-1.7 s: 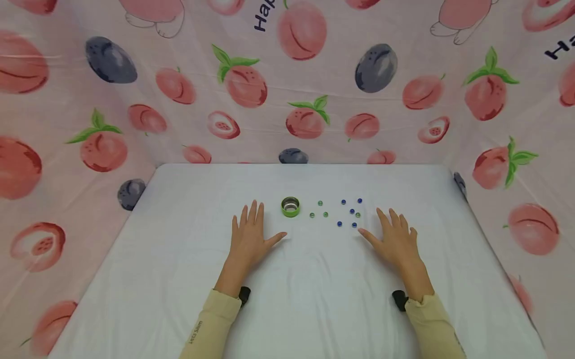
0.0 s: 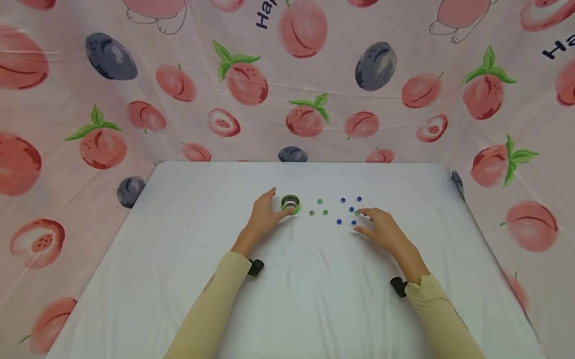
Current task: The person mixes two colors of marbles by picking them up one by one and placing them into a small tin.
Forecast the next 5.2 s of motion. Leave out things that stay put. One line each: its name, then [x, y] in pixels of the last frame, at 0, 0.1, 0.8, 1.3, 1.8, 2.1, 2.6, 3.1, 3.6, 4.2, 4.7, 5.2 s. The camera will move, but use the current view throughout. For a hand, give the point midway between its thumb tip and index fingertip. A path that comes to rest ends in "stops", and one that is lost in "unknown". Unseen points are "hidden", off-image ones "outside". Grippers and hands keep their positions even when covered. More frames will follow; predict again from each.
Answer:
blue glass marble: [354, 222] [354, 222] [354, 222] [354, 222] [354, 222] [354, 222] [354, 220] [347, 214] [332, 206] [316, 200] [303, 197] [296, 199]
right hand: [346, 221] [346, 221] [346, 221] [344, 223] [343, 224] [343, 223] [343, 221] [337, 216] [323, 207] [306, 200] [293, 197] [287, 199]

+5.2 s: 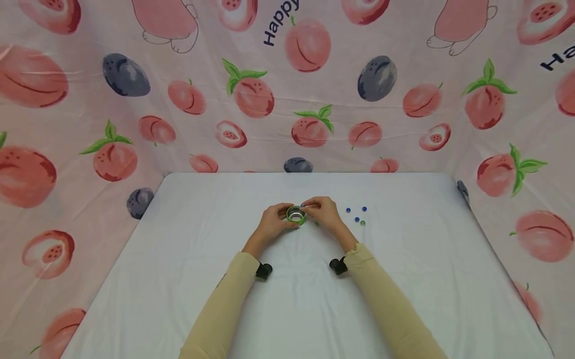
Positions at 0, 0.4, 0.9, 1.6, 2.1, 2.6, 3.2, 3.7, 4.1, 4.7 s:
blue glass marble: [302, 207] [301, 208] [300, 210] [292, 216] stops
right hand: [293, 207] [291, 208] [292, 209] [300, 207] [320, 204] [341, 200] [357, 202] [356, 208] stops

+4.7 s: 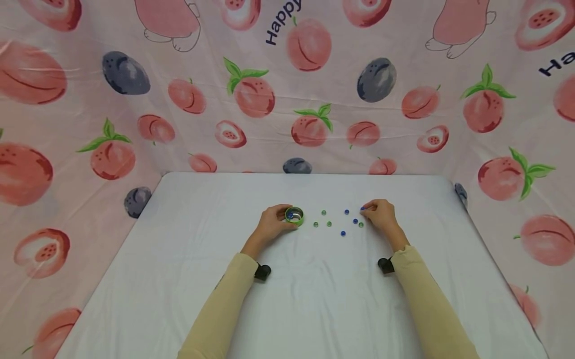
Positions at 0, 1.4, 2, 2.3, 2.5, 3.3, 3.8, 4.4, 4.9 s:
blue glass marble: [362, 209] [336, 201] [326, 201] [322, 202] [319, 203] [310, 207] [301, 211] [300, 211] hidden
right hand: [352, 210] [326, 201] [315, 203] [311, 203] [309, 204] [300, 208] [293, 212] [292, 212] [304, 210]

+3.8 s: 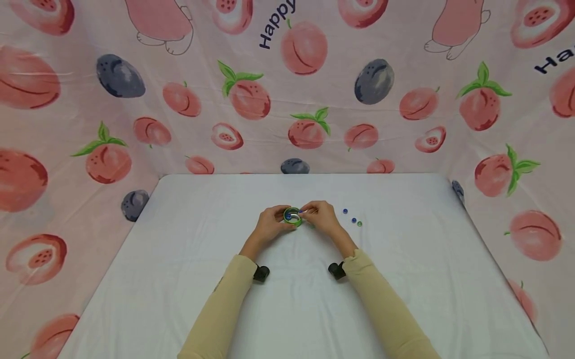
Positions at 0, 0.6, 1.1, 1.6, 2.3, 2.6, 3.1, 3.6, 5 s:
green glass marble: [359, 223] [359, 223] [359, 223] [359, 223] [359, 223] [359, 223] [359, 223] [359, 223] [351, 212]
right hand: [291, 213] [289, 213] [301, 211] [316, 210] [339, 209] [346, 210] [349, 218] [350, 222] [342, 213]

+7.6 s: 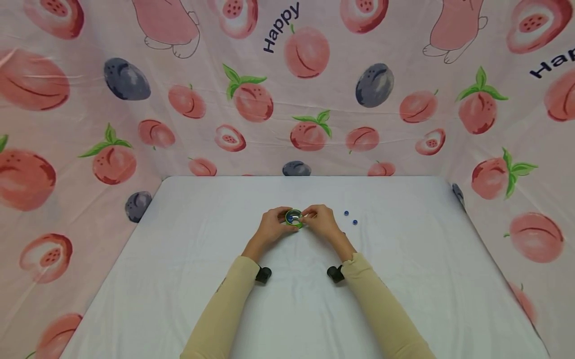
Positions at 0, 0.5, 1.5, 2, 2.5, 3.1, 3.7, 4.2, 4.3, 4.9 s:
blue glass marble: [355, 222] [355, 222] [355, 222] [355, 222] [355, 222] [355, 222] [354, 222] [348, 220] [346, 218] [333, 215]
right hand: [291, 217] [291, 217] [316, 213] [327, 213] [338, 216] [344, 221] [345, 223] [339, 220] [336, 219] [324, 215]

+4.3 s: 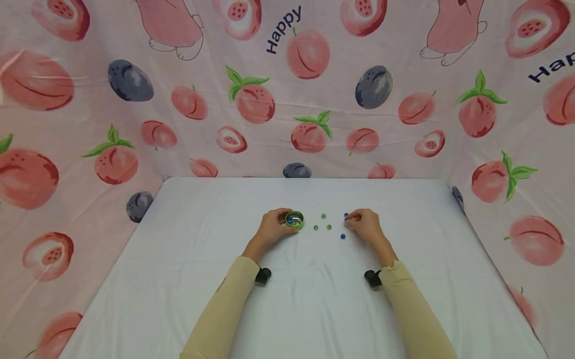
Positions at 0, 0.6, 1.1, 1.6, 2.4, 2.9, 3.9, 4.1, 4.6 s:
blue glass marble: [346, 219] [334, 216] [324, 214] [313, 213] [301, 215] [300, 217] hidden hidden hidden
right hand: [336, 220] [324, 216] [314, 214] [303, 214] [292, 216] [291, 218] [312, 212] [319, 211] [330, 211]

